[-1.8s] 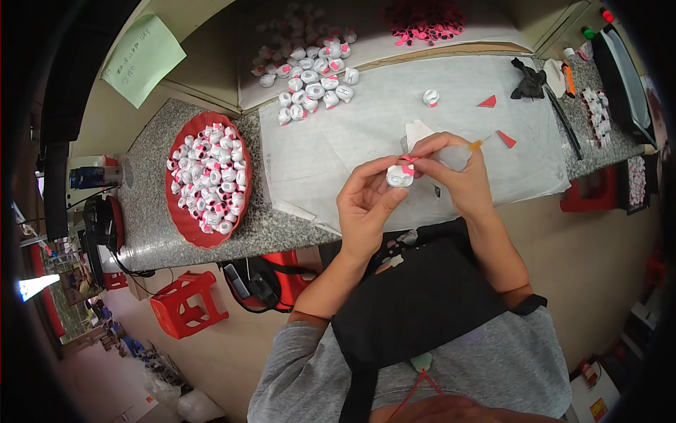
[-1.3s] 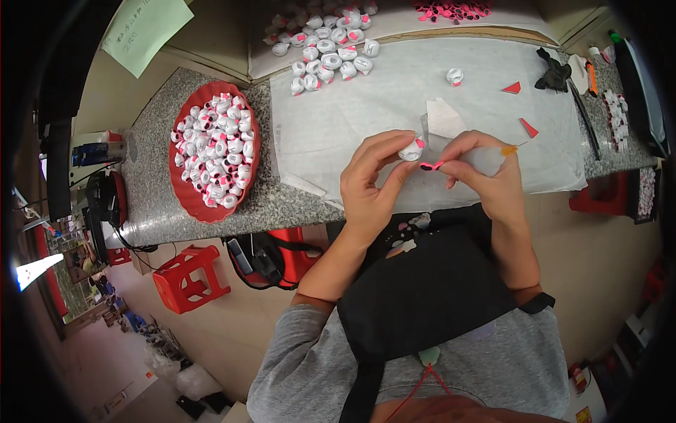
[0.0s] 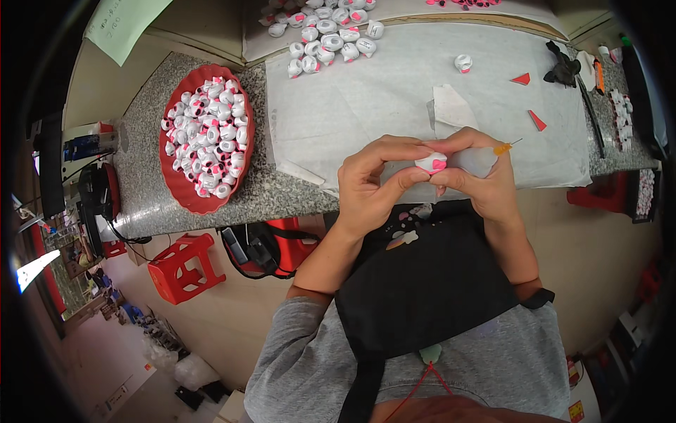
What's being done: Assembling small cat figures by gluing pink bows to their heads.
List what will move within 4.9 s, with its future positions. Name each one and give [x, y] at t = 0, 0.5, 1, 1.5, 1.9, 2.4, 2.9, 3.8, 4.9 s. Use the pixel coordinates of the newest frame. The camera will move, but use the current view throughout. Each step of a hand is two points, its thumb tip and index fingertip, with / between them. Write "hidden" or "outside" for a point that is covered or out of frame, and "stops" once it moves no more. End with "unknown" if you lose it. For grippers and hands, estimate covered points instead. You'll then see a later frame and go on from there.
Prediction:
translucent glue bottle with orange nozzle: [475, 161] [469, 155] [460, 144] [468, 120] [438, 168] [438, 166] [527, 122] [513, 172] [497, 193]
white tissue: [452, 107] [452, 107] [452, 107] [437, 109] [392, 133] [401, 136] [450, 121] stops
white cat head figure: [431, 162] [424, 153] [415, 150] [381, 132] [387, 141] [389, 141] hidden hidden hidden
white cat head figure: [463, 63] [463, 63] [463, 63] [463, 63] [463, 63] [463, 63] [463, 63] [409, 125] [408, 135]
small pink and black bow piece: [433, 172] [424, 161] [407, 149] [390, 137] hidden hidden hidden hidden hidden
left hand: [423, 175]/[421, 153] [418, 169]/[416, 139] [409, 163]/[407, 139] [380, 144]/[372, 121] [388, 151]/[381, 126] [392, 148]/[386, 124] [295, 91]/[290, 70] [413, 141]/[397, 103] [413, 153]/[398, 114]
right hand: [437, 178]/[434, 149] [434, 165]/[425, 139] [426, 158]/[418, 130] [453, 121]/[451, 108] [414, 145]/[413, 136] [416, 149]/[416, 140] [516, 127]/[525, 97] [487, 186]/[528, 158] [466, 209]/[509, 182]

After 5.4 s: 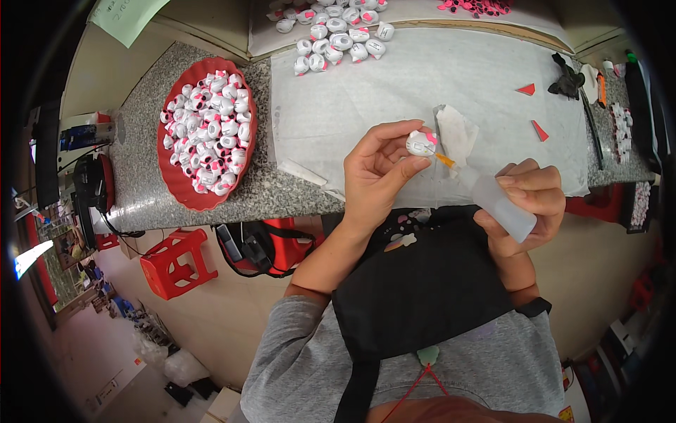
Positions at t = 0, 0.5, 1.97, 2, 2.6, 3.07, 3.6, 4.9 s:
translucent glue bottle with orange nozzle: [501, 205] [499, 200] [501, 131] [502, 134] [497, 156] [489, 156] [480, 164] [482, 180]
white cat head figure: [420, 143] [419, 141] [439, 138] [438, 139] [438, 144] [434, 146] [437, 158] [439, 174]
small pink and black bow piece: hidden hidden [458, 132] [457, 135] [442, 153] [434, 155] [439, 169] [440, 183]
left hand: [426, 164]/[414, 123] [422, 161]/[418, 127] [440, 156]/[434, 116] [439, 156]/[432, 117] [436, 162]/[433, 128] [436, 167]/[429, 130] [430, 176]/[431, 152] [434, 185]/[432, 163]
right hand: [465, 217]/[514, 194] [465, 211]/[510, 188] [468, 136]/[470, 130] [470, 138]/[472, 132] [460, 158]/[462, 151] [451, 158]/[455, 146] [442, 177]/[444, 137] [445, 187]/[445, 159]

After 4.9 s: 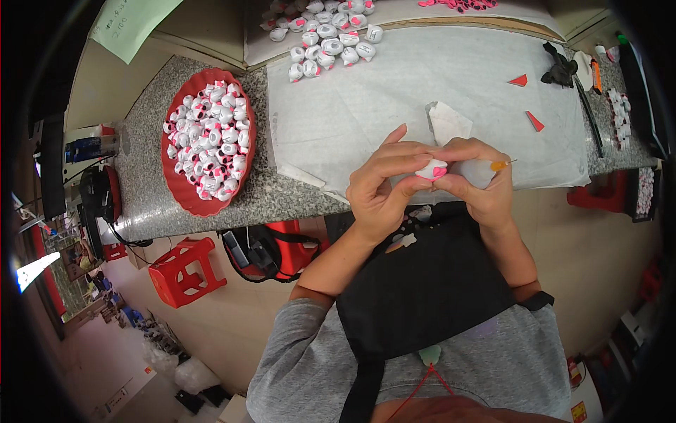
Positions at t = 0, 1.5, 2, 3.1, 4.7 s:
translucent glue bottle with orange nozzle: [475, 172] [468, 149] [466, 141] [478, 134] [491, 198]
white cat head figure: [432, 169] [423, 141] [426, 147] hidden hidden
white cat head figure: [296, 72] [296, 72] [296, 72] [296, 72] [404, 134]
small pink and black bow piece: [433, 178] [422, 135] [426, 145] hidden hidden
left hand: [428, 180]/[424, 159] [403, 134]/[412, 140] [416, 145]/[417, 142] [265, 98]/[256, 91] [409, 151]/[394, 114]
right hand: [439, 182]/[437, 154] [433, 155]/[431, 130] [437, 148]/[432, 135] [456, 135]/[459, 113] [453, 209]/[502, 185]

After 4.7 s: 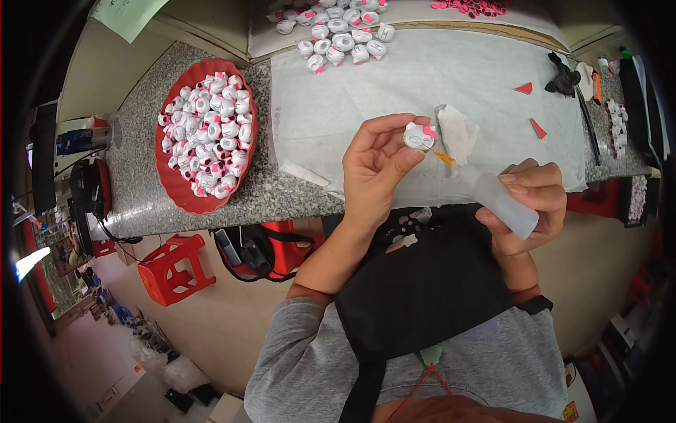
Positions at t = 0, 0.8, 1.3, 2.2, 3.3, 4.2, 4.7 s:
translucent glue bottle with orange nozzle: [503, 203] [503, 206] [502, 205] [502, 66] [514, 138] [487, 160] [493, 165]
white cat head figure: [418, 136] [422, 139] [424, 139] [349, 113] [439, 133] [448, 153] [451, 163]
small pink and black bow piece: hidden hidden hidden hidden [466, 128] [446, 162] [451, 173]
left hand: [420, 153]/[406, 115] [422, 155]/[408, 118] [425, 158]/[412, 120] [358, 130]/[334, 102] [440, 151]/[432, 117] [437, 167]/[436, 136] [439, 174]/[442, 152]
right hand: [465, 213]/[515, 191] [473, 213]/[517, 196] [471, 214]/[516, 195] [498, 81]/[508, 62] [478, 135]/[479, 132] [449, 171]/[448, 136] [454, 176]/[456, 151]

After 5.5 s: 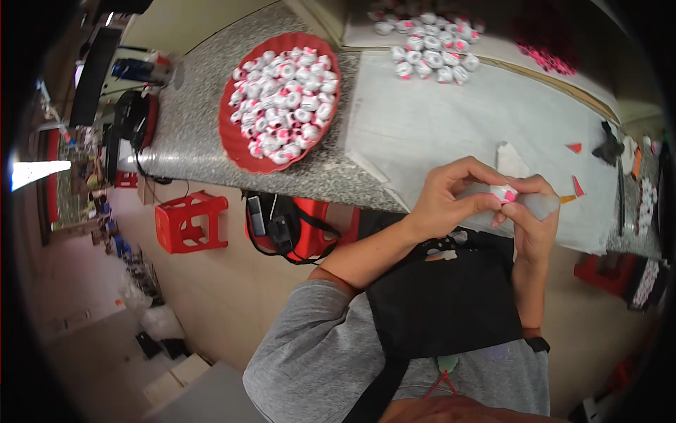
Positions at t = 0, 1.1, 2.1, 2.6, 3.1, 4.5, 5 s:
translucent glue bottle with orange nozzle: [541, 205] [565, 181] [550, 246] [553, 249] [550, 247] [526, 46] [576, 118]
white cat head figure: [404, 70] [449, 118] [498, 170] [497, 172] [501, 176] [457, 133] [472, 144]
left hand: [495, 204]/[499, 181] [453, 128]/[453, 107] [492, 186]/[491, 147] [491, 188]/[491, 148] [494, 196]/[499, 157] [459, 150]/[456, 115] [472, 162]/[471, 126]
right hand: [505, 204]/[508, 181] [559, 195]/[562, 165] [523, 248]/[563, 242] [527, 249]/[565, 245] [523, 247]/[563, 242] [524, 51]/[531, 41] [556, 107]/[553, 95]

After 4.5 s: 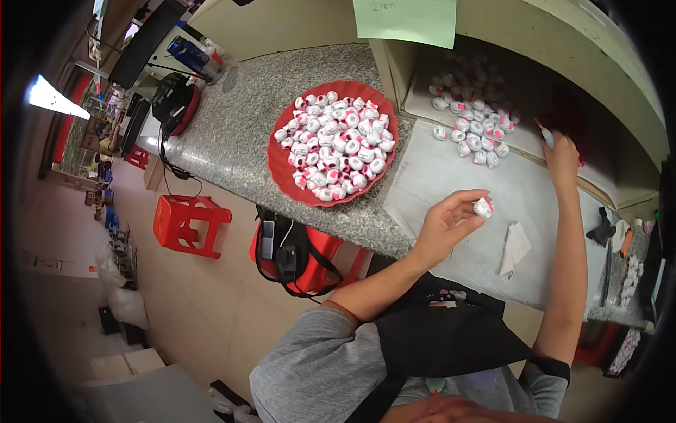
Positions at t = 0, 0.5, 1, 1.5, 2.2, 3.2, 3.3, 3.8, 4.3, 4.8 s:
translucent glue bottle with orange nozzle: [548, 137] [577, 204] [546, 261] [538, 262] [529, 265] [530, 268] [527, 264] [526, 266] [533, 251] [562, 260]
white cat head figure: [483, 207] [493, 217] [502, 233] [508, 242] [507, 257] [509, 255] [505, 252] [503, 260] hidden hidden
white cat head figure: [440, 132] [440, 132] [440, 132] [440, 132] [440, 132] [440, 132] [440, 132] [440, 132] [439, 131] [478, 198]
small pink and black bow piece: hidden hidden [515, 253] [507, 249] [504, 263] [506, 260] [503, 258] hidden hidden hidden
left hand: [481, 221]/[484, 192] [490, 233]/[495, 203] [497, 245]/[504, 220] [498, 252]/[510, 234] [497, 263]/[508, 246] [498, 262]/[508, 244] [497, 261]/[505, 243] [494, 270]/[500, 255] [433, 141]/[438, 126] [487, 208]/[491, 190]
right hand: [546, 141]/[554, 133] [563, 194]/[562, 184] [523, 258]/[528, 254] [515, 255]/[518, 252] [504, 268]/[513, 244] [509, 265]/[514, 247] [506, 264]/[511, 246] [502, 268]/[505, 249] [521, 260]/[535, 223] [559, 268]/[563, 252]

